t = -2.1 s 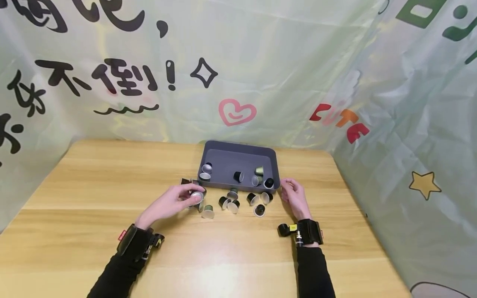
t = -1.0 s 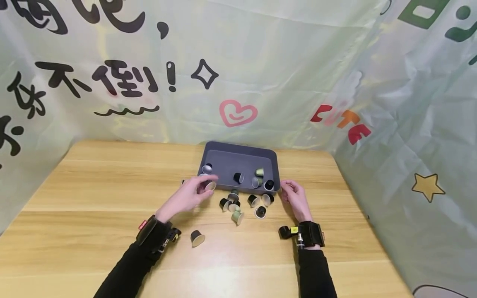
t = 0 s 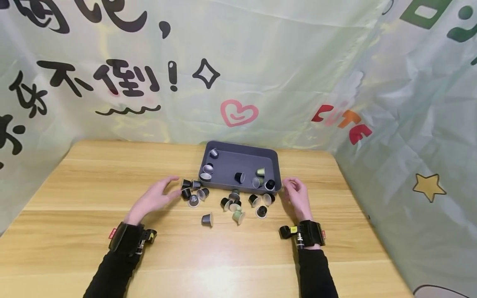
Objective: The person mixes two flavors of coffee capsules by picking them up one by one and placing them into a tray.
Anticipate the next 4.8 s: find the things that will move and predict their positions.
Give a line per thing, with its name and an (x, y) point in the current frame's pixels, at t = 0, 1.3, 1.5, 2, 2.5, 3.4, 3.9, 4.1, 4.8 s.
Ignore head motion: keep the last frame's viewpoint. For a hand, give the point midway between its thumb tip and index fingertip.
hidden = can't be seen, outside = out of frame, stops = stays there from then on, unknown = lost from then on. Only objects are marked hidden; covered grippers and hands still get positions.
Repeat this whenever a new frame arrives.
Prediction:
gray coffee capsule: (207, 220) (200, 224) (203, 224) (205, 225) (207, 226) (220, 203) (234, 182) (237, 178) (240, 170)
right hand: (287, 181) (213, 227) (213, 230) (212, 234) (212, 233) (222, 208) (235, 184) (238, 180) (241, 172)

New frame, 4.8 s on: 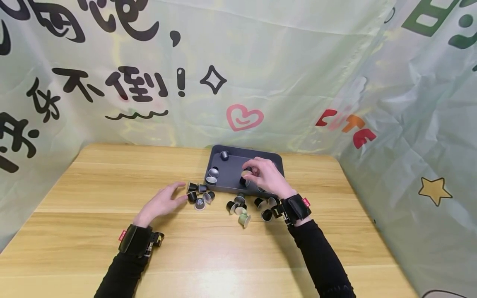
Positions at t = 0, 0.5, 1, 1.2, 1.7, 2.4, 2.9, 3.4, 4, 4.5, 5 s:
gray coffee capsule: (247, 173) (250, 174) (253, 183) (253, 183) (253, 183) (250, 186) stops
right hand: (247, 175) (250, 175) (253, 183) (254, 185) (255, 184) (272, 179) (280, 180) (279, 180) (279, 181) (278, 183) (275, 186)

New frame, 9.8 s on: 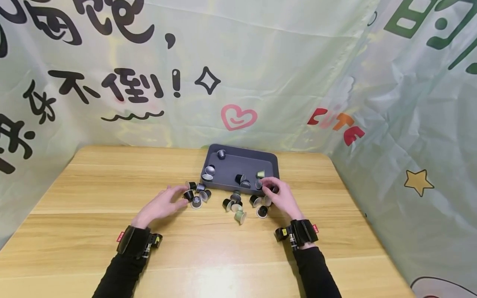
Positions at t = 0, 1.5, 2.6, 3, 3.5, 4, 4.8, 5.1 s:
black coffee capsule: (189, 195) (185, 204) (214, 178) (228, 170) stops
left hand: (191, 195) (189, 206) (220, 179) (206, 178) (184, 183) (183, 185) stops
right hand: (266, 185) (270, 181) (273, 183) (275, 182) (278, 187) (276, 197) (273, 201) (272, 202)

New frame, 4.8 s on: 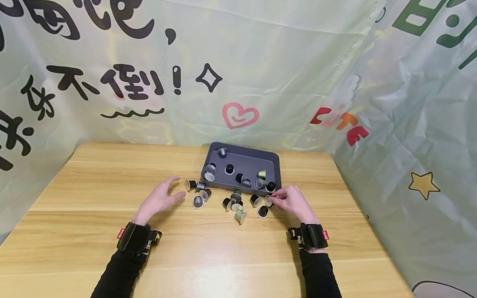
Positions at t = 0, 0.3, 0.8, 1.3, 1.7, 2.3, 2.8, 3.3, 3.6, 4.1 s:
black coffee capsule: (270, 201) (270, 202) (277, 205) (279, 203) (280, 203) (287, 199) (284, 185) (268, 179) (264, 179) (263, 181)
right hand: (274, 202) (273, 203) (278, 204) (280, 203) (279, 203) (287, 201) (283, 186) (268, 180) (263, 178) (262, 180)

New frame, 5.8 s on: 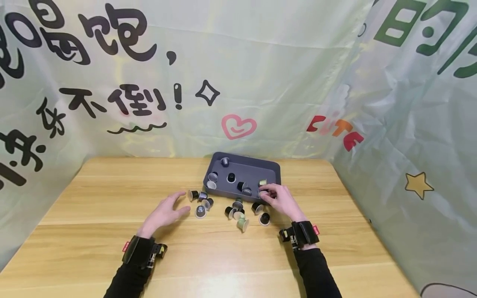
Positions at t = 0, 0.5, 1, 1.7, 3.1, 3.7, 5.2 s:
black coffee capsule: (264, 194) (263, 194) (262, 196) (260, 198) (251, 200) stops
right hand: (264, 194) (263, 193) (262, 195) (259, 199) (258, 205) (274, 187) (283, 192)

